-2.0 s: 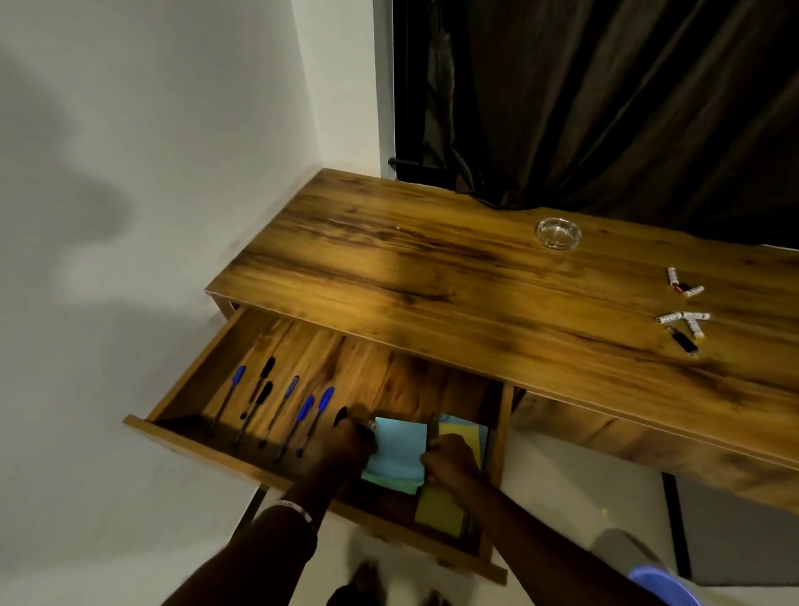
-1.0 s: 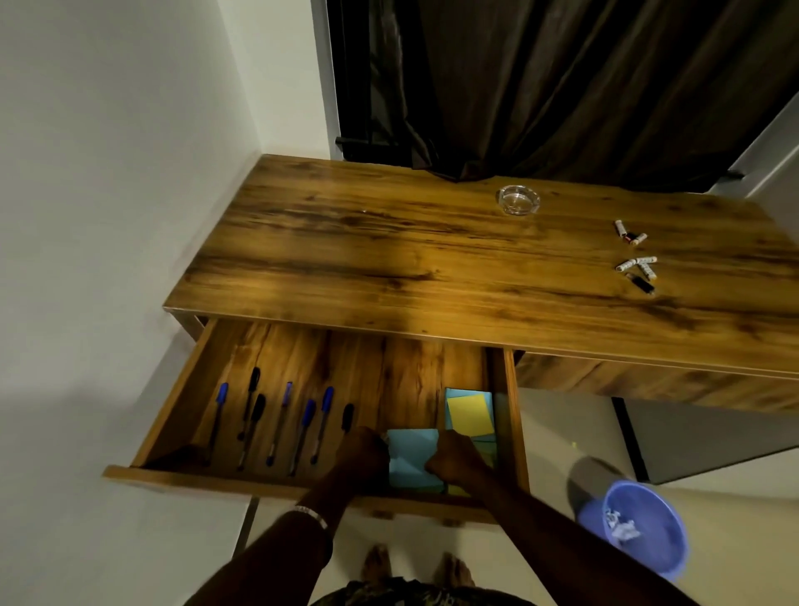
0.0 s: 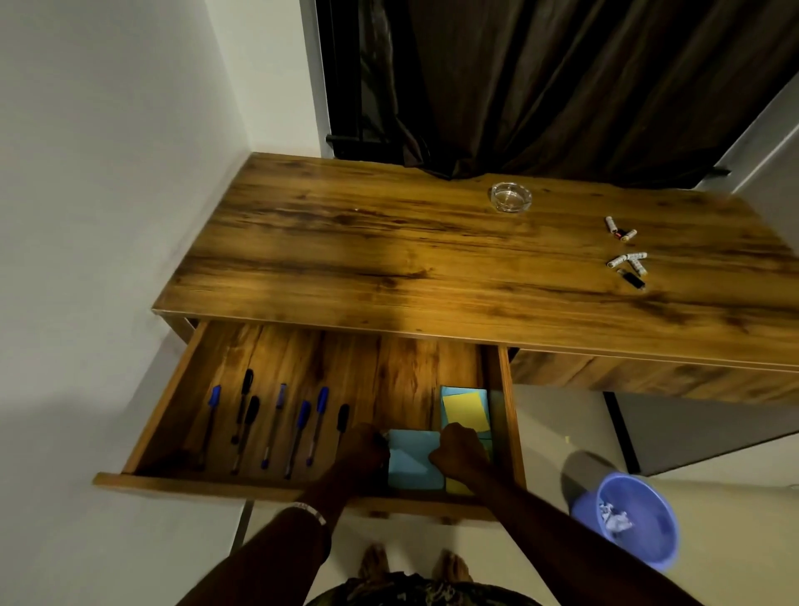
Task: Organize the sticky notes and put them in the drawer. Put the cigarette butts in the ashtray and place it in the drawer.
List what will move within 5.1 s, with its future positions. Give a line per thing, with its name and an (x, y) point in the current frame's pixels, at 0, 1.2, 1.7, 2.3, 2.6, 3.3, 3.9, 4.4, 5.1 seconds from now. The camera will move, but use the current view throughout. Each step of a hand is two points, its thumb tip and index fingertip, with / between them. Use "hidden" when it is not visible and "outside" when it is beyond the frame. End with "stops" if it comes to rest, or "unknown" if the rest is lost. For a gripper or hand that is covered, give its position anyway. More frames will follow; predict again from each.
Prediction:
blue sticky note pad: (415, 460) (450, 447) (450, 447) hidden hidden hidden hidden hidden hidden
black USB drive with silver end: hidden (481, 379) (562, 341) (564, 279) (559, 235) (527, 184) (505, 192) (516, 197) (516, 197)
left hand: (381, 447)/(384, 443) (484, 364)/(496, 367) (566, 323)/(575, 327) (565, 264)/(570, 265) (561, 225)/(560, 232) (523, 199)/(527, 196) (509, 205)/(511, 207) (538, 209)/(549, 206) (608, 230)/(614, 232)
right hand: (433, 452)/(443, 441) (502, 386)/(507, 367) (652, 365)/(639, 356) (652, 278)/(641, 279) (583, 234)/(580, 232) (525, 190)/(526, 191) (507, 193)/(510, 194) (575, 203)/(571, 199) (653, 244)/(647, 247)

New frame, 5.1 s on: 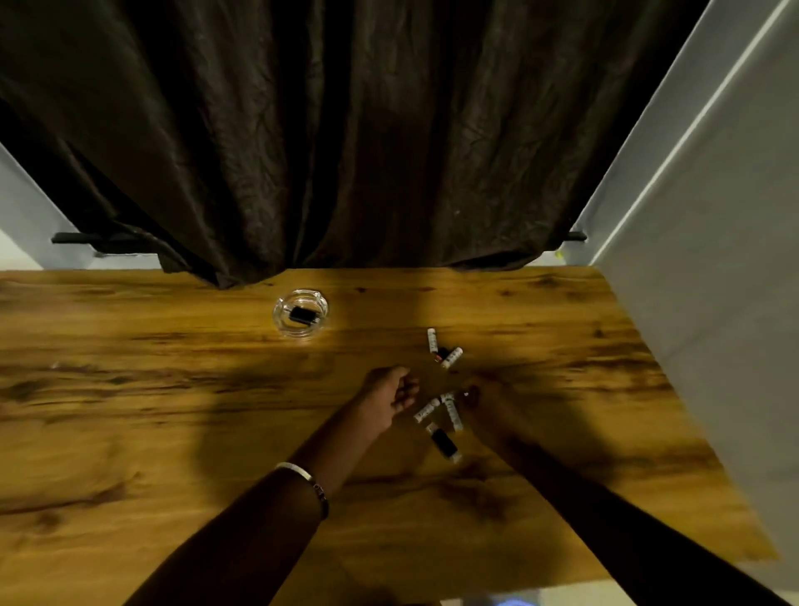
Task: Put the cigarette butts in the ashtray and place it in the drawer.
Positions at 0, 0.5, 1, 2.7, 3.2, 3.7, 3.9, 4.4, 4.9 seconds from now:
slim black USB drive: (443, 442) (441, 437) (390, 421) hidden hidden hidden hidden hidden hidden
left hand: (408, 371)/(414, 375) (403, 391)/(409, 393) (389, 391)/(402, 409) (314, 297)/(317, 287) unknown
right hand: (462, 394)/(457, 394) (427, 439)/(440, 433) (403, 397)/(402, 417) (416, 366)/(413, 344) (417, 375)/(411, 353) (421, 376)/(415, 354) (443, 377)/(437, 367) (441, 407)/(457, 397) (445, 410)/(463, 381)

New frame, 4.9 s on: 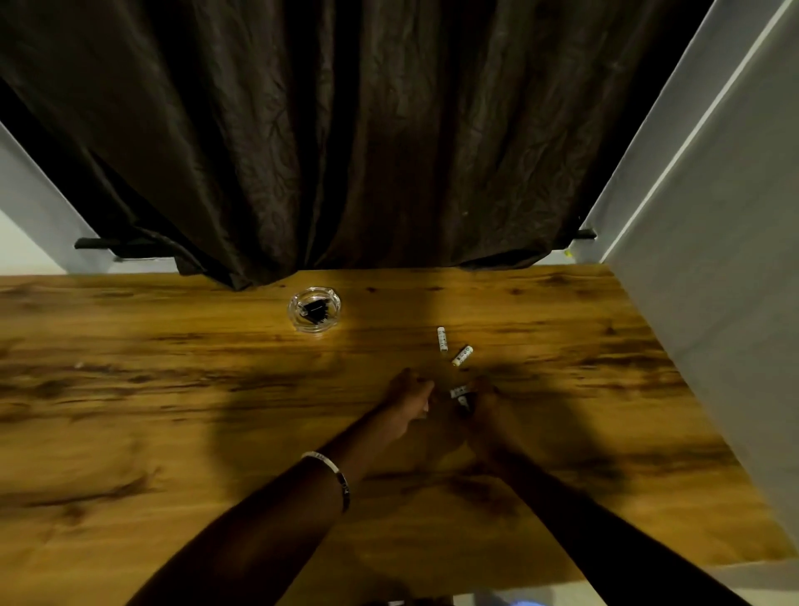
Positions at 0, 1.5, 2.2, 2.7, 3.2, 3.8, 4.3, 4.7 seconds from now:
white battery: (442, 339) (442, 339) (442, 339) (422, 342) (404, 345) (336, 307) stops
white battery: (462, 355) (462, 355) (404, 386) (377, 392) (361, 381) hidden hidden hidden
white battery: hidden (396, 398) (386, 398) (360, 399) (344, 386) hidden hidden hidden
white battery: (458, 391) (406, 392) (391, 382) (364, 385) (349, 377) hidden hidden hidden
white battery: (463, 404) (409, 400) (393, 396) (368, 398) (352, 388) hidden hidden hidden
left hand: (429, 382)/(428, 386) (400, 381)/(405, 383) (397, 359)/(407, 369) (364, 366)/(380, 376) (358, 365)/(359, 368) (314, 292)/(322, 289) (326, 291)/(325, 290) unknown
right hand: (455, 407)/(473, 378) (431, 378)/(427, 381) (385, 407)/(387, 344) unknown

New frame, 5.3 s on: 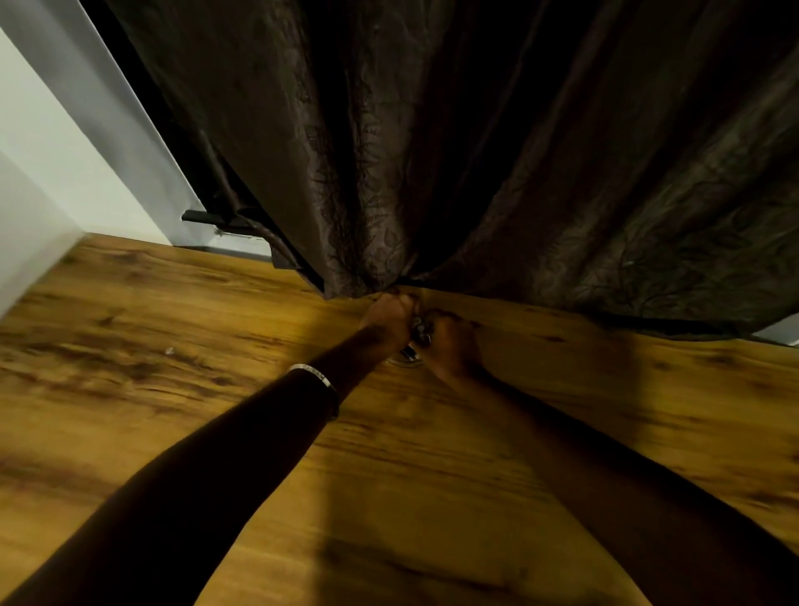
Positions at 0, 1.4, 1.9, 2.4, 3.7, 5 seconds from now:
glass ashtray: (411, 346) (411, 338) (409, 339) (408, 354) (415, 587) outside
left hand: (414, 329)/(414, 320) (397, 322)/(386, 308) unknown
right hand: (406, 334)/(420, 327) (418, 337)/(431, 326) (433, 332)/(432, 345) (437, 346)/(435, 347) (448, 515)/(445, 503) outside

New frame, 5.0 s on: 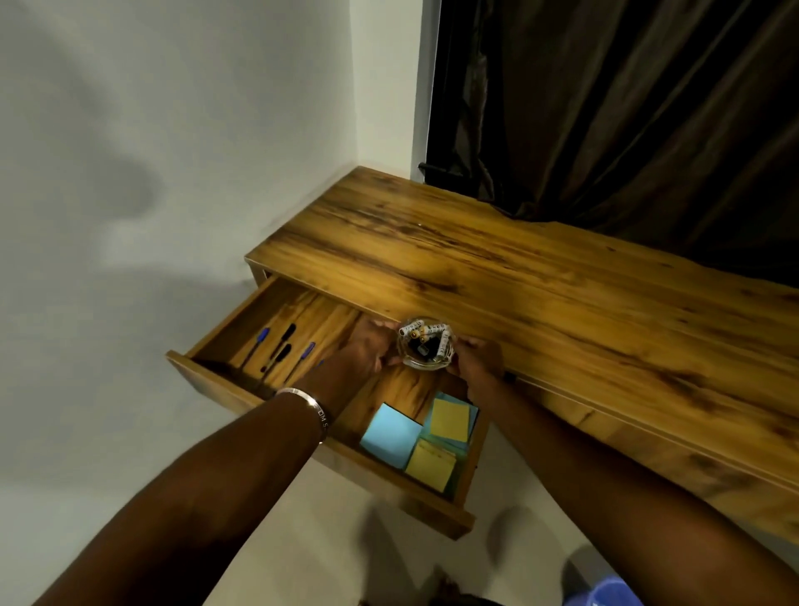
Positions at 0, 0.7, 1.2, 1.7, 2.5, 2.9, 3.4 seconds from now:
glass ashtray: (426, 344) (396, 356) (378, 355) (381, 361) (382, 367) (383, 365) (379, 360)
left hand: (401, 332)/(404, 330) (380, 345)/(382, 348) (368, 347)/(370, 352) (364, 350)/(368, 355) (367, 352)/(375, 357) (370, 346)/(376, 353) (354, 327)/(354, 330)
right hand: (453, 338)/(454, 337) (418, 360)/(420, 357) (394, 359)/(390, 361) (399, 366)/(396, 369) (395, 367)/(396, 370) (396, 366)/(400, 368) (400, 346)/(403, 350)

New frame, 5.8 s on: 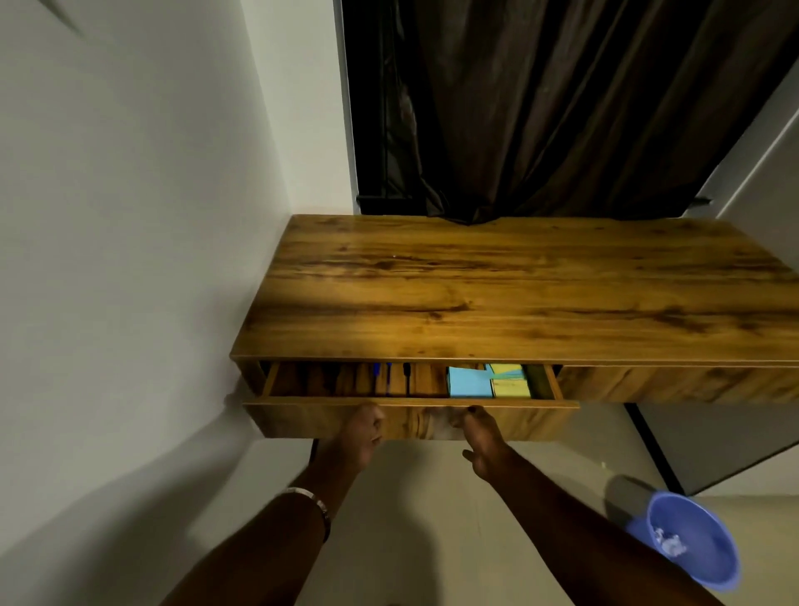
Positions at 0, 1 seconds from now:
wooden drawer: (412, 400) (402, 375)
left hand: (383, 418)/(379, 419) (387, 372)/(388, 372)
right hand: (458, 406)/(459, 406) (439, 373)/(441, 367)

